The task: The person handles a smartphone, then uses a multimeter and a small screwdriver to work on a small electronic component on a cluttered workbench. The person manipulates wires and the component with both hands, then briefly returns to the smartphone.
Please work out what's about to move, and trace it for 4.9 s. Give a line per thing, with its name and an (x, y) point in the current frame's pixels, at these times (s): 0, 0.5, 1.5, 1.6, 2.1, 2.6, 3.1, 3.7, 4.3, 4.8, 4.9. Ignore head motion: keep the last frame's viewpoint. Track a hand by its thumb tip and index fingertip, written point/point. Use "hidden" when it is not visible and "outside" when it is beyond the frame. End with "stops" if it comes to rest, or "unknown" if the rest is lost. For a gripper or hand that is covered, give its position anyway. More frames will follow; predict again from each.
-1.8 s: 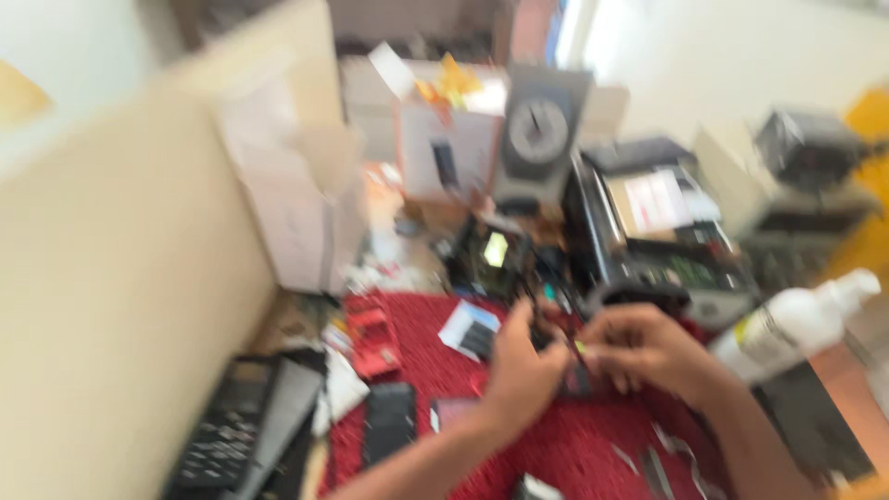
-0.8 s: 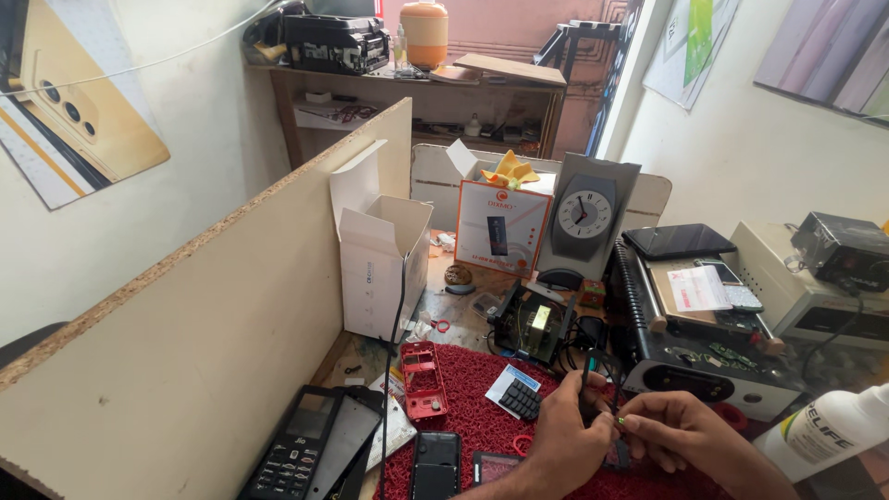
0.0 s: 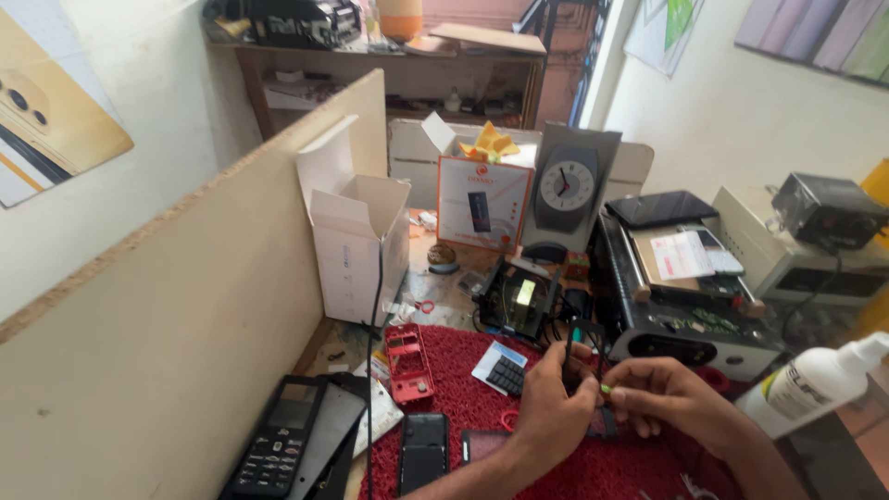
black keypad-phone front housing: (579, 385) (581, 386) (591, 388) (590, 388) (602, 395) (604, 400) (605, 404) (600, 402) stops
green-handled thin tool: (607, 390) (619, 376) (629, 358) (629, 358) (648, 344) (652, 345) (656, 347) (651, 351) stops
left hand: (592, 379)/(587, 356) (591, 391)/(590, 361) (600, 403)/(591, 360) (604, 401)/(593, 359) (612, 394)/(610, 353) (605, 402)/(610, 365) (621, 415)/(617, 386) (612, 408)/(613, 392) (611, 410)/(605, 393) (601, 404)/(594, 389) (602, 404)/(598, 389)
right hand: (616, 393)/(605, 391) (618, 388)/(614, 383) (628, 367)/(628, 357) (629, 367)/(630, 357) (649, 355)/(637, 346) (648, 357)/(639, 348) (649, 362)/(642, 352) (643, 367)/(638, 357) stops

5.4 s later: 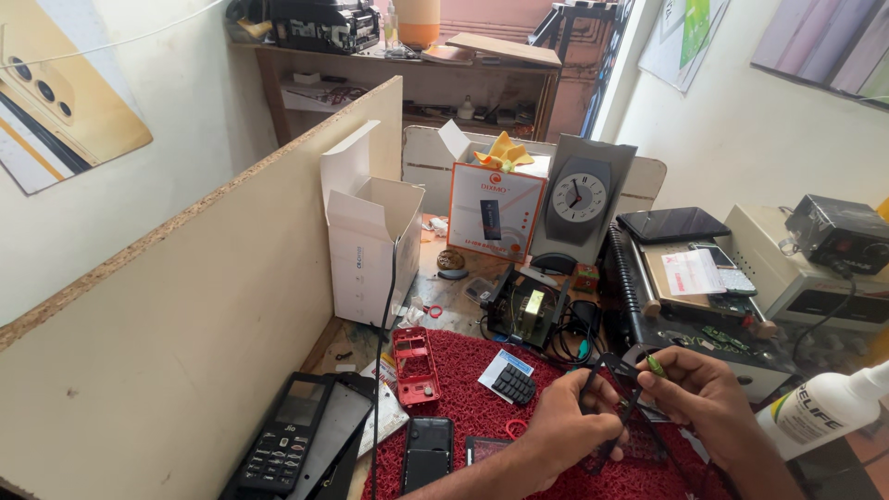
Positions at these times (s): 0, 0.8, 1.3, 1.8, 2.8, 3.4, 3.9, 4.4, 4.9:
black keypad-phone front housing: (608, 410) (604, 414) (604, 418) (604, 417) (606, 415) (583, 395) (607, 400) (627, 410) (599, 413)
green-handled thin tool: (656, 367) (656, 370) (652, 370) (654, 372) (654, 373) (651, 470) stops
left hand: (615, 423)/(612, 402) (613, 426)/(610, 407) (613, 427)/(615, 403) (613, 431)/(616, 402) (615, 427)/(617, 397) (594, 400)/(591, 371) (586, 362)/(616, 377) (614, 370)/(634, 396) (636, 438)/(627, 432)
right hand: (648, 378)/(646, 374) (646, 385)/(643, 380) (640, 383)/(639, 378) (641, 384)/(643, 377) (641, 385)/(647, 381) (632, 400)/(639, 392) (665, 437)/(669, 429) outside outside

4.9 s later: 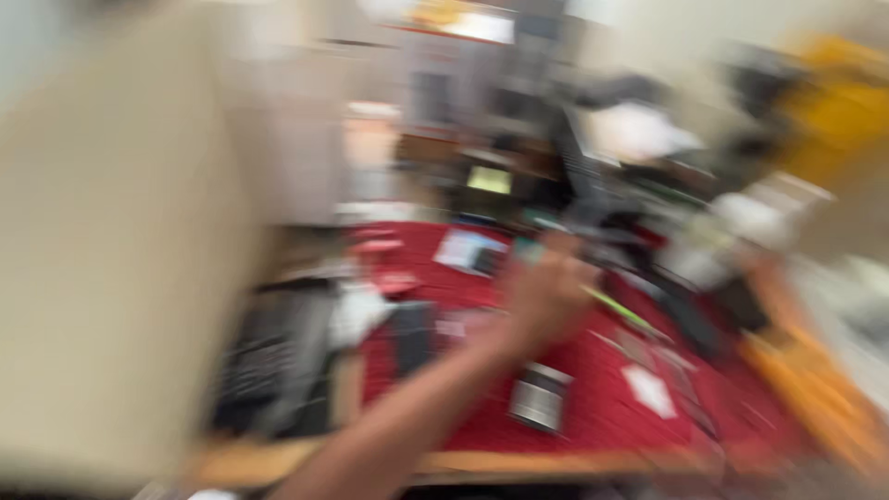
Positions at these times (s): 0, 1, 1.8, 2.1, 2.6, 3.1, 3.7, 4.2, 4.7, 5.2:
black keypad-phone front housing: (558, 268) (516, 281) (537, 290) (533, 290) (567, 298) (576, 294) hidden hidden hidden hidden
black touchscreen smartphone: (618, 92) (618, 92) (618, 92) (618, 92) (618, 92) (618, 92) (618, 92) (615, 79) (622, 62) hidden
left hand: (594, 281)/(585, 278) (519, 253)/(502, 274) (538, 262)/(523, 265) (537, 258)/(522, 262) (566, 262)/(557, 262) (567, 263)/(573, 261) (575, 267)/(581, 262) (595, 268)/(580, 271) unknown
right hand: (714, 463)/(732, 447) outside outside outside outside (728, 330)/(749, 325) (602, 170)/(611, 162) (551, 91)/(572, 77) (578, 58)/(574, 45) (666, 1)/outside

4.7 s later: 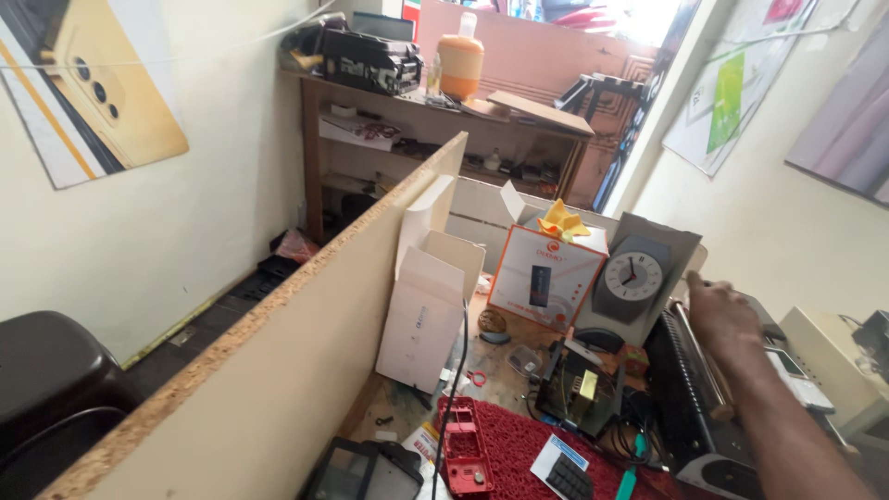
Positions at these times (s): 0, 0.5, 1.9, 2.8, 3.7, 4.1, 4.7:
black touchscreen smartphone: (747, 308) hidden (598, 407) (626, 449) stops
right hand: (698, 296)/(693, 281) (806, 275)/(804, 242) (653, 463)/(617, 425) (631, 499)/(612, 465) (640, 483)/(613, 475) outside/(611, 470) outside/(609, 459)

